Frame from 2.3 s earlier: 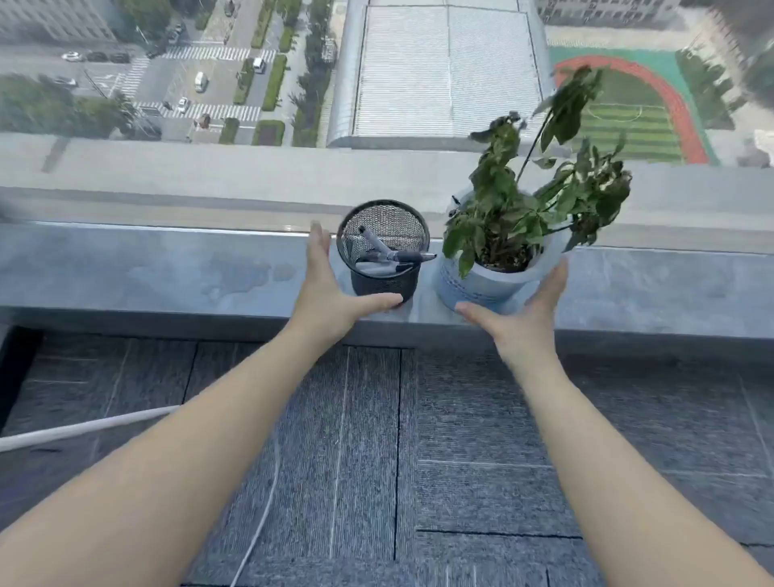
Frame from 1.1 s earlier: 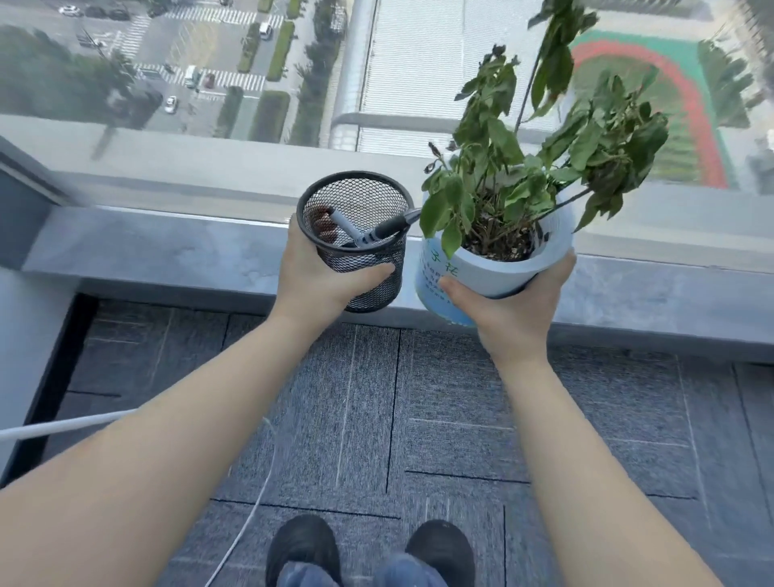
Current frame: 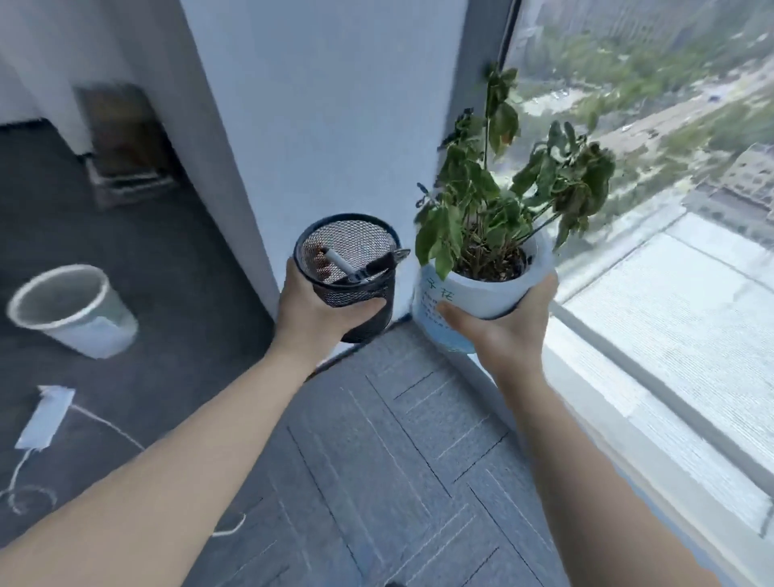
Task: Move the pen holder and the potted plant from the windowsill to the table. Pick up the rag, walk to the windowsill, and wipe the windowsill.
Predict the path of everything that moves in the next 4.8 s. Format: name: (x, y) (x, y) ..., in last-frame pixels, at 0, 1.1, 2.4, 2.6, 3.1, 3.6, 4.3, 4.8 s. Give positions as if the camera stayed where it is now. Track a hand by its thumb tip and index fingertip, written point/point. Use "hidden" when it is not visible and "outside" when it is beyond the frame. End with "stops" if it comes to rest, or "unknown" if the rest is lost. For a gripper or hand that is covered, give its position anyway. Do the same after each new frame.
black mesh pen holder: (350, 275) hidden outside outside outside outside hidden hidden
potted plant in blue and white pot: (486, 254) hidden outside outside outside outside hidden hidden
dark gray rag with black trim: hidden outside outside outside outside outside outside (116, 323)

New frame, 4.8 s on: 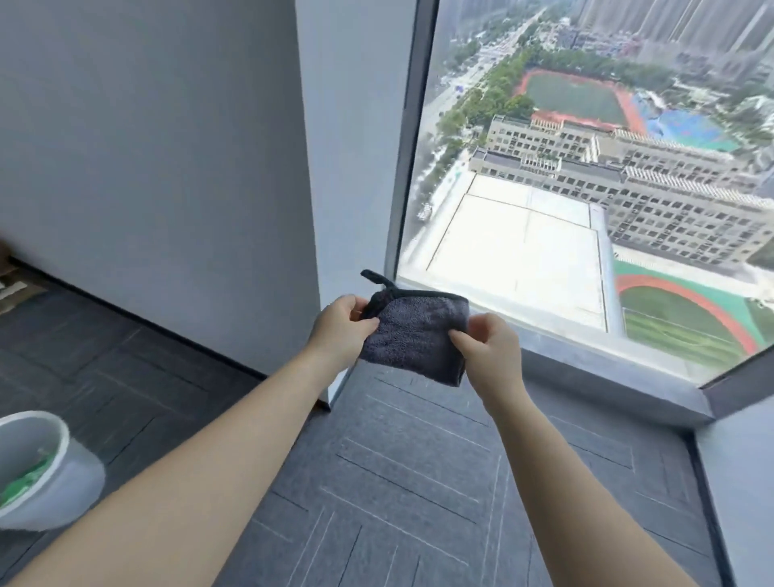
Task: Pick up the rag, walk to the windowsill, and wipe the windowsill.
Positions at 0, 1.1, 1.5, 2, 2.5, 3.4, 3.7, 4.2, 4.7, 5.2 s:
dark gray rag with black trim: (415, 334) (441, 274) (426, 302) (423, 305) (417, 297) (396, 289) (397, 292) (431, 300) (425, 304) (447, 308)
left hand: (375, 318)/(379, 308) (426, 270)/(427, 269) (416, 297)/(415, 296) (406, 301)/(405, 298) (392, 302)/(389, 297) (382, 301)/(379, 295) (385, 300)/(381, 295) (403, 303)/(400, 297) (407, 305)/(405, 298) (423, 310)/(426, 304)
right hand: (452, 328)/(456, 325) (453, 272)/(453, 270) (437, 301)/(438, 299) (418, 311)/(422, 302) (406, 301)/(410, 293) (390, 292)/(389, 285) (392, 296)/(388, 288) (424, 304)/(425, 295) (419, 307)/(418, 298) (438, 309)/(442, 302)

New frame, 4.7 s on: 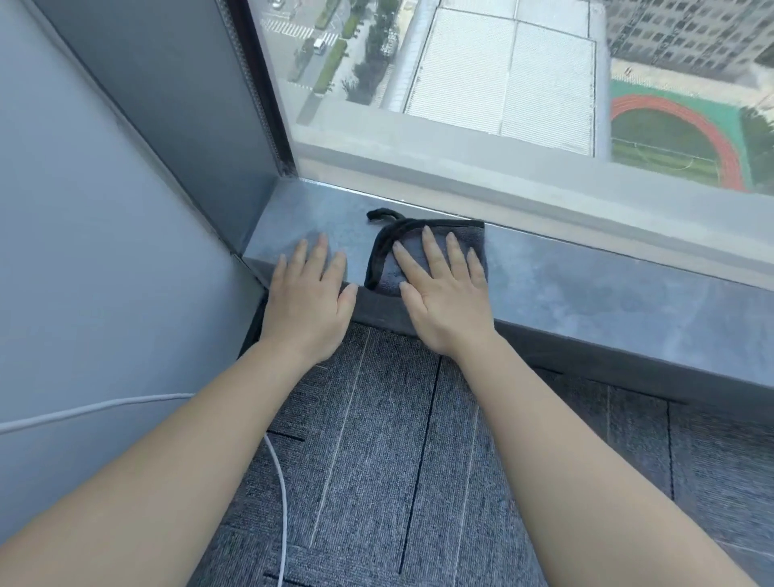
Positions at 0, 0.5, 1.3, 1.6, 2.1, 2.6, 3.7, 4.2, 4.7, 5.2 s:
dark gray rag with black trim: (427, 257) (517, 260) (567, 288) (689, 323) (607, 292) outside outside outside outside outside
left hand: (352, 277)/(339, 238) (420, 289)/(428, 253) (497, 314)/(482, 277) (555, 320)/(530, 286) (570, 315)/(534, 298) (697, 351)/(618, 329) (730, 358)/(687, 329) outside/(735, 336) outside outside
right hand: (402, 276)/(396, 234) (478, 272)/(490, 233) (536, 300)/(543, 261) (640, 327)/(668, 293) (582, 308)/(570, 267) (753, 338)/(756, 301) (762, 356)/(750, 308) outside outside outside

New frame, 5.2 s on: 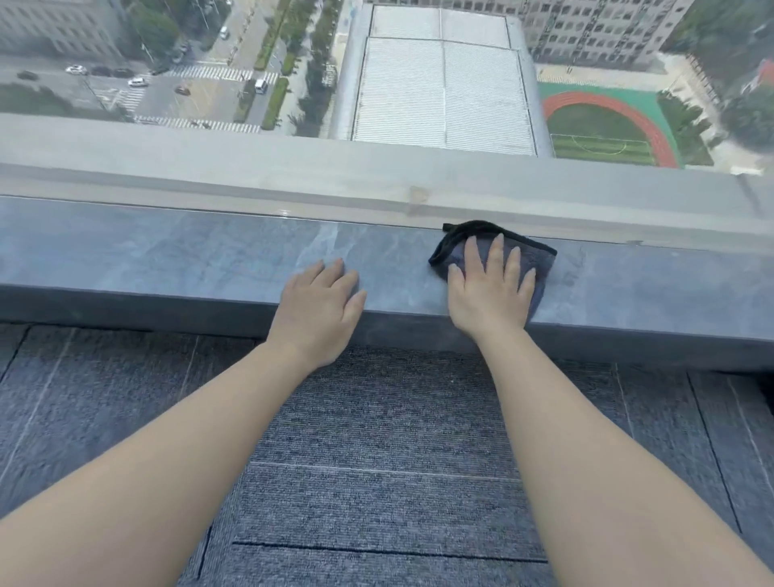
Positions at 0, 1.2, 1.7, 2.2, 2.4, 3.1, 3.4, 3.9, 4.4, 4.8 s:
dark gray rag with black trim: (495, 263) (503, 271) (660, 280) (575, 288) (600, 285) (644, 284) (707, 293) (715, 290) outside outside
left hand: (357, 289)/(354, 282) (443, 287)/(427, 268) (509, 280)/(494, 255) (517, 302)/(505, 266) (540, 287)/(528, 254) (590, 305)/(566, 275) (679, 313)/(618, 278) (704, 311)/(633, 288) (719, 303)/(643, 288) (724, 301)/(646, 282)
right hand: (455, 265)/(474, 236) (475, 286)/(469, 248) (620, 281)/(636, 252) (543, 301)/(542, 262) (569, 296)/(575, 260) (609, 296)/(608, 262) (681, 301)/(675, 269) (692, 301)/(675, 264) outside outside

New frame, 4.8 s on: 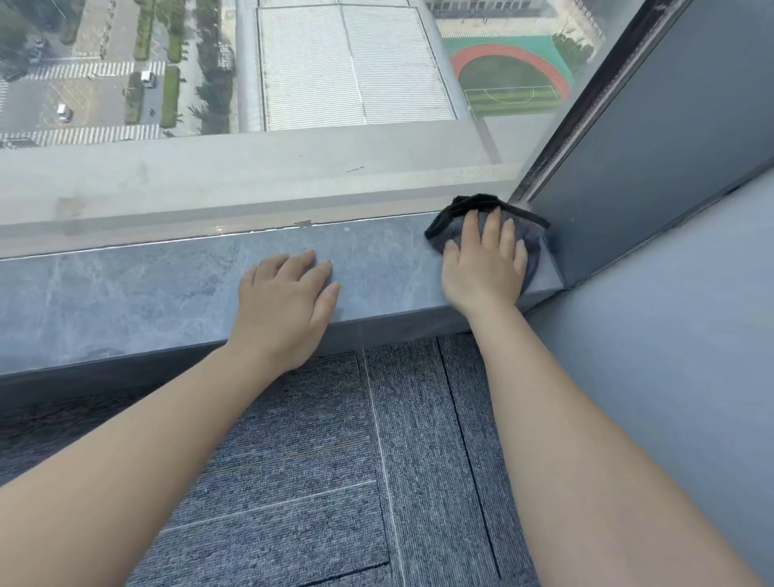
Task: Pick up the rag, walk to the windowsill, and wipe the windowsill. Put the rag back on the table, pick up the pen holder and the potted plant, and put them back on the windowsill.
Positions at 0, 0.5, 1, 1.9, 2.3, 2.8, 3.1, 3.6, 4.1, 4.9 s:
dark gray rag with black trim: (487, 238) (368, 293) (371, 339) hidden hidden hidden hidden hidden hidden hidden
left hand: (339, 284)/(327, 266) (336, 281)/(317, 262) (330, 350)/(319, 347) unknown
right hand: (454, 238)/(476, 205) (381, 287)/(374, 271) (397, 343)/(408, 328) unknown

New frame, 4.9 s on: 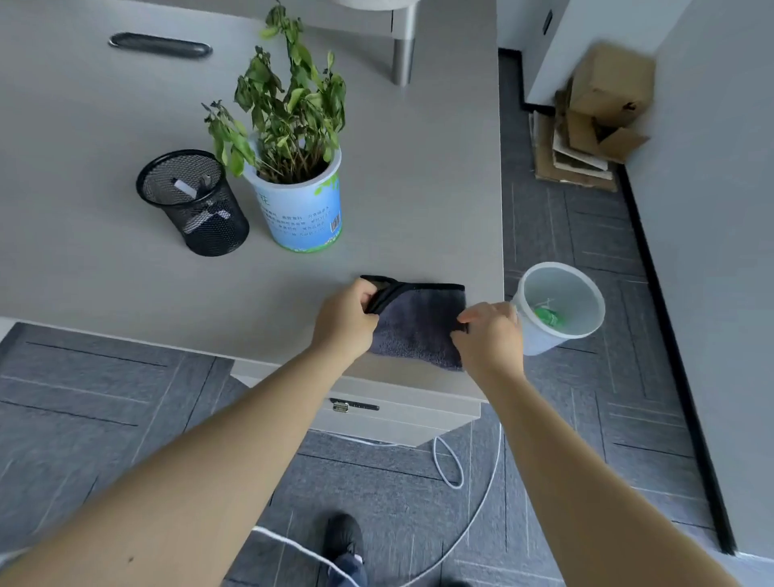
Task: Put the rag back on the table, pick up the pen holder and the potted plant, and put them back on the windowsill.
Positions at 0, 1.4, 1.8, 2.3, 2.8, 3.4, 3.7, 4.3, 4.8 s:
black mesh pen holder: (193, 202) (200, 202) (221, 200) (583, 260) hidden hidden hidden hidden outside
potted plant in blue and white pot: (294, 166) (300, 167) (335, 152) outside hidden hidden hidden hidden outside
dark gray rag with black trim: (416, 321) (440, 323) (440, 323) (440, 323) hidden hidden hidden hidden hidden
left hand: (368, 312)/(372, 292) (230, 216)/(206, 197) (251, 217)/(222, 188) (641, 334)/(553, 210) unknown
right hand: (462, 332)/(459, 315) (271, 216)/(331, 178) (300, 212)/(372, 164) (729, 368)/outside unknown

